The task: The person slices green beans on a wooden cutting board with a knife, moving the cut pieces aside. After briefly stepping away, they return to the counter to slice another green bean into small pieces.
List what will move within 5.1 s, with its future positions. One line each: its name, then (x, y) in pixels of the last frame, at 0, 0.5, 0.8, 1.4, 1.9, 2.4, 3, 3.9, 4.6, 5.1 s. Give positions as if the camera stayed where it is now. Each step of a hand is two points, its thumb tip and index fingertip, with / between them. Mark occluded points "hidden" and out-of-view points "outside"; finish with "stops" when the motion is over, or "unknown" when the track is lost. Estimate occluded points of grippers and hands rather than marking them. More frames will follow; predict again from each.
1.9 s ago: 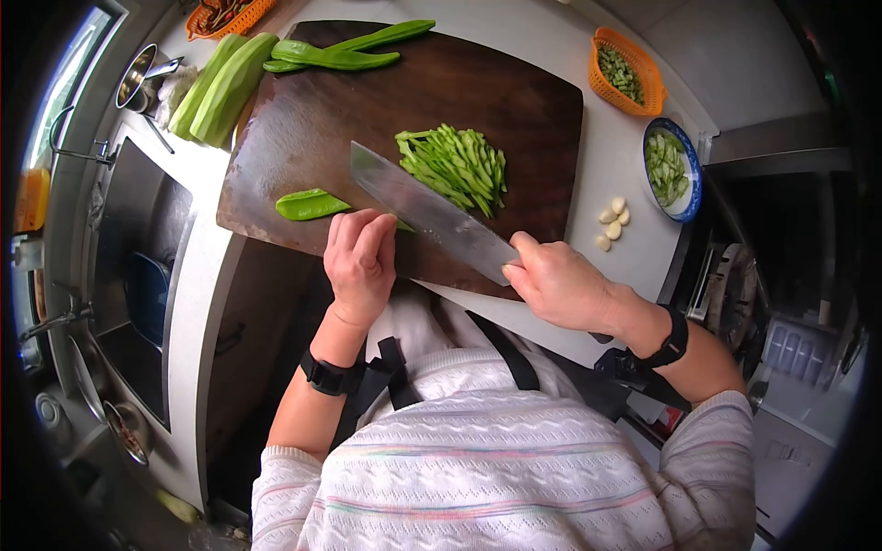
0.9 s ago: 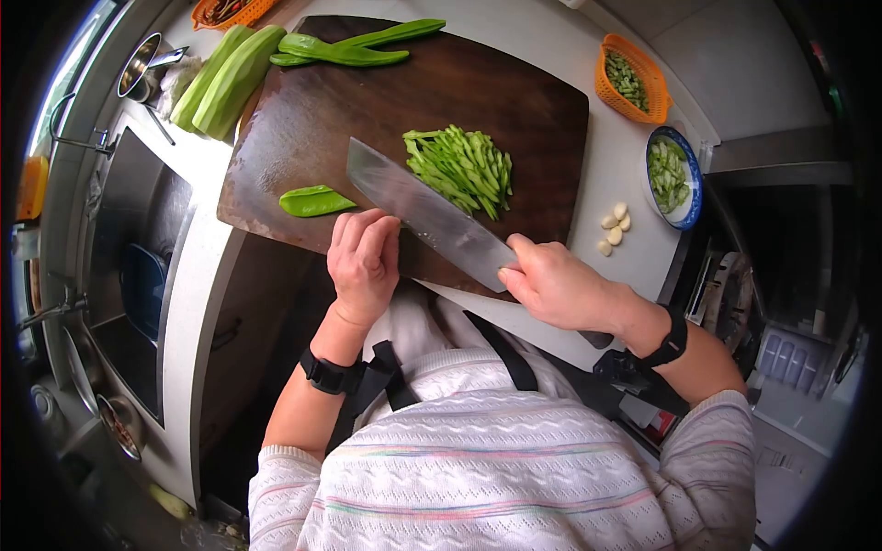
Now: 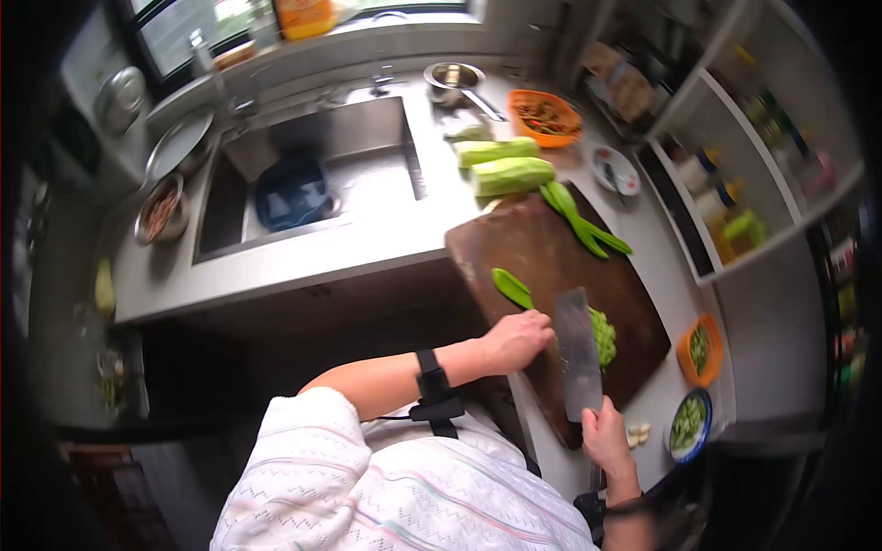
steel cleaver knife: (579, 354) (577, 352) (581, 338) (580, 354) (579, 355) (581, 351) (575, 344) (568, 333) (570, 339) (564, 331)
short green pod piece: (511, 288) (511, 288) (511, 288) (511, 288) (520, 291) (546, 339) stops
left hand: (536, 347)/(538, 341) (172, 289)/(171, 286) (82, 363)/(79, 362) (271, 255)/(276, 247) (506, 291)/(517, 280) (541, 334)/(549, 327) stops
right hand: (586, 411)/(593, 415) (576, 410)/(592, 400) (577, 406)/(599, 397) (581, 408)/(591, 413) (589, 418)/(596, 409) (594, 411)/(601, 403) (589, 404)/(599, 404) (578, 393)/(588, 395) (582, 397)/(592, 399) (576, 393)/(586, 394)

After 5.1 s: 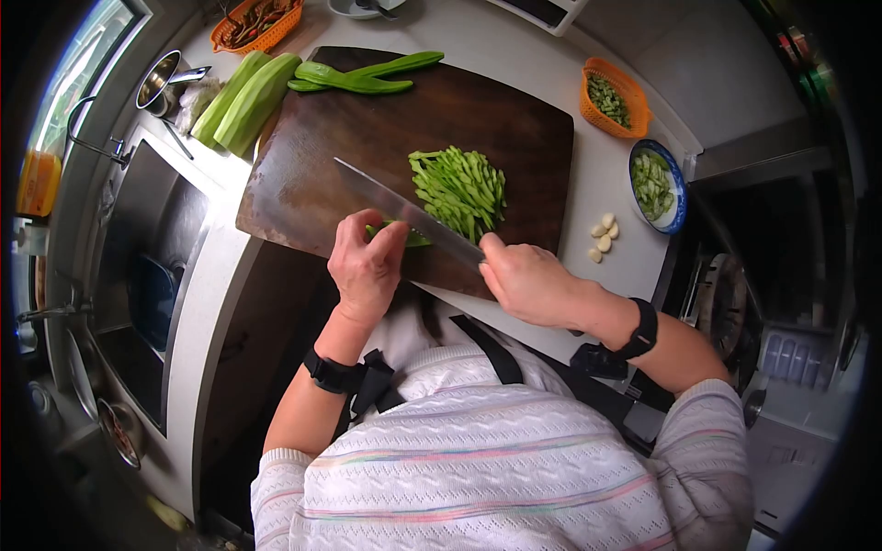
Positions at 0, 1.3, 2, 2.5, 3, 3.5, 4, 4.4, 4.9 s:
left hand: (399, 234)/(402, 227) (391, 232)/(394, 225) (391, 235)/(392, 229) (386, 232)/(390, 227) stops
right hand: (482, 271)/(496, 262) (501, 274)/(514, 264) (496, 271)/(511, 261) (489, 267)/(504, 257) (479, 263)/(494, 259) (468, 259)/(481, 254) (480, 269)/(496, 265) (485, 267)/(499, 263) (471, 263)/(487, 257)

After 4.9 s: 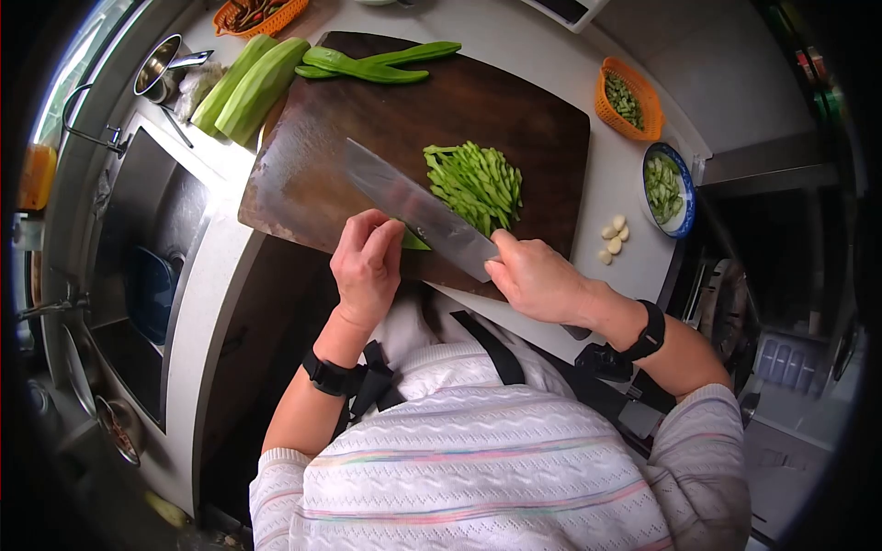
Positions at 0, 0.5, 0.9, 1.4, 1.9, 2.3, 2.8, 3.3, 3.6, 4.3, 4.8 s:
steel cleaver knife: (420, 211) (411, 209) (447, 216) (439, 218) (440, 217) (420, 213) (433, 214) (413, 213) (429, 219) (431, 221) (424, 215)
right hand: (488, 266)/(504, 260) (475, 269)/(494, 267) (513, 272)/(529, 266) (514, 277)/(529, 269) (508, 276)/(524, 269) (492, 272)/(507, 264) (505, 274)/(521, 268) (488, 271)/(502, 264) (503, 280)/(519, 270) (505, 281)/(521, 271) (494, 274)/(508, 266)

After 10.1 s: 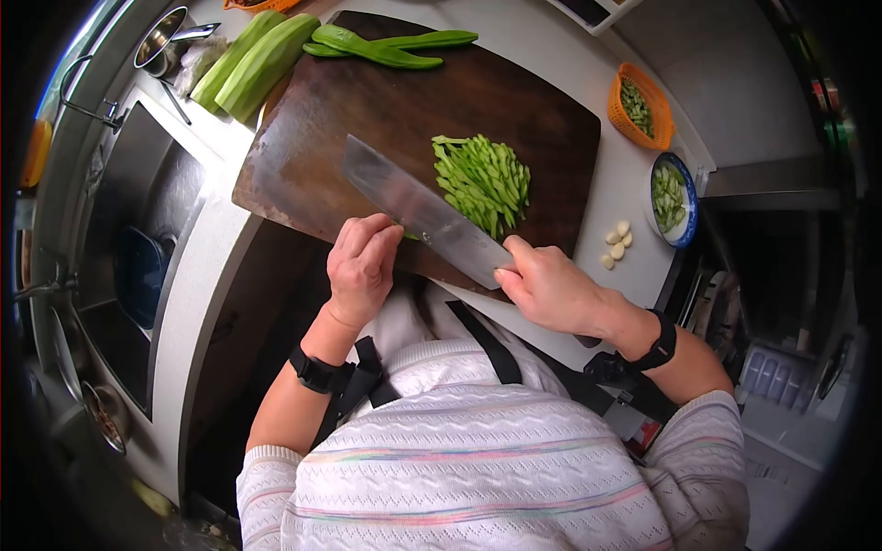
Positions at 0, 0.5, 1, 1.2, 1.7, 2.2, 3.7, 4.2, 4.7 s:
steel cleaver knife: (426, 212) (416, 208) (423, 212) (422, 211) (442, 211) (517, 172) (492, 225) (493, 223) (498, 220)
bunch of long green pods: (387, 48) (387, 48) (387, 48) (387, 48) hidden hidden (406, 32) (388, 56) (330, 126)
pile of sliced green strips: (482, 182) (482, 182) (482, 182) (482, 182) (482, 182) (496, 169) (508, 170) stops
left hand: (393, 233)/(399, 229) (393, 233)/(398, 229) (392, 235)/(396, 229) (393, 235)/(396, 230) (392, 237)/(398, 227) (395, 233)/(396, 228) (405, 45)/(420, 29) (394, 77)/(408, 53) (341, 143)/(357, 112)
right hand: (499, 275)/(515, 270) (488, 267)/(508, 261) (497, 271)/(513, 265) (493, 269)/(511, 262) (505, 271)/(524, 268) (572, 242)/(585, 239) (543, 292)/(558, 290) stops

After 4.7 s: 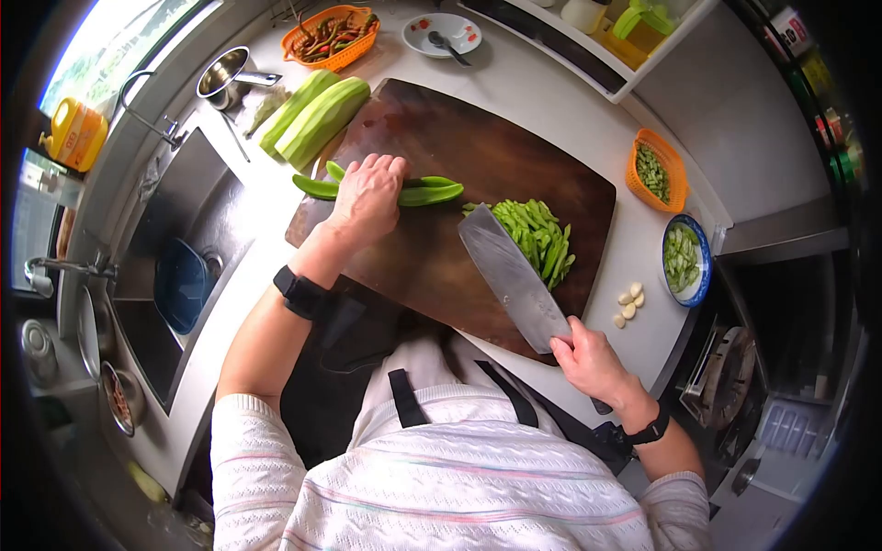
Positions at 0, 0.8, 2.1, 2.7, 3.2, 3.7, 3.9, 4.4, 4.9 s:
steel cleaver knife: (515, 280) (516, 278) (519, 278) (518, 278) (518, 278) (496, 276) (494, 276) (493, 276) (487, 279)
bunch of long green pods: (378, 189) (375, 230) (376, 263) (385, 244) (387, 244) (390, 249) (393, 249) stops
left hand: (385, 203)/(401, 177) (390, 249)/(404, 220) (411, 302)/(432, 284) (394, 266)/(428, 254) (394, 265)/(429, 254) (419, 269)/(435, 258) (429, 268)/(441, 256) (427, 268)/(445, 266) (428, 271)/(448, 264)
right hand: (553, 342)/(565, 339) (553, 341)/(566, 337) (550, 346)/(561, 346) (550, 347)/(562, 347) (550, 347)/(562, 347) (534, 343)/(547, 343) (532, 345)/(544, 344) (533, 343)/(545, 342) (531, 349)/(543, 350)

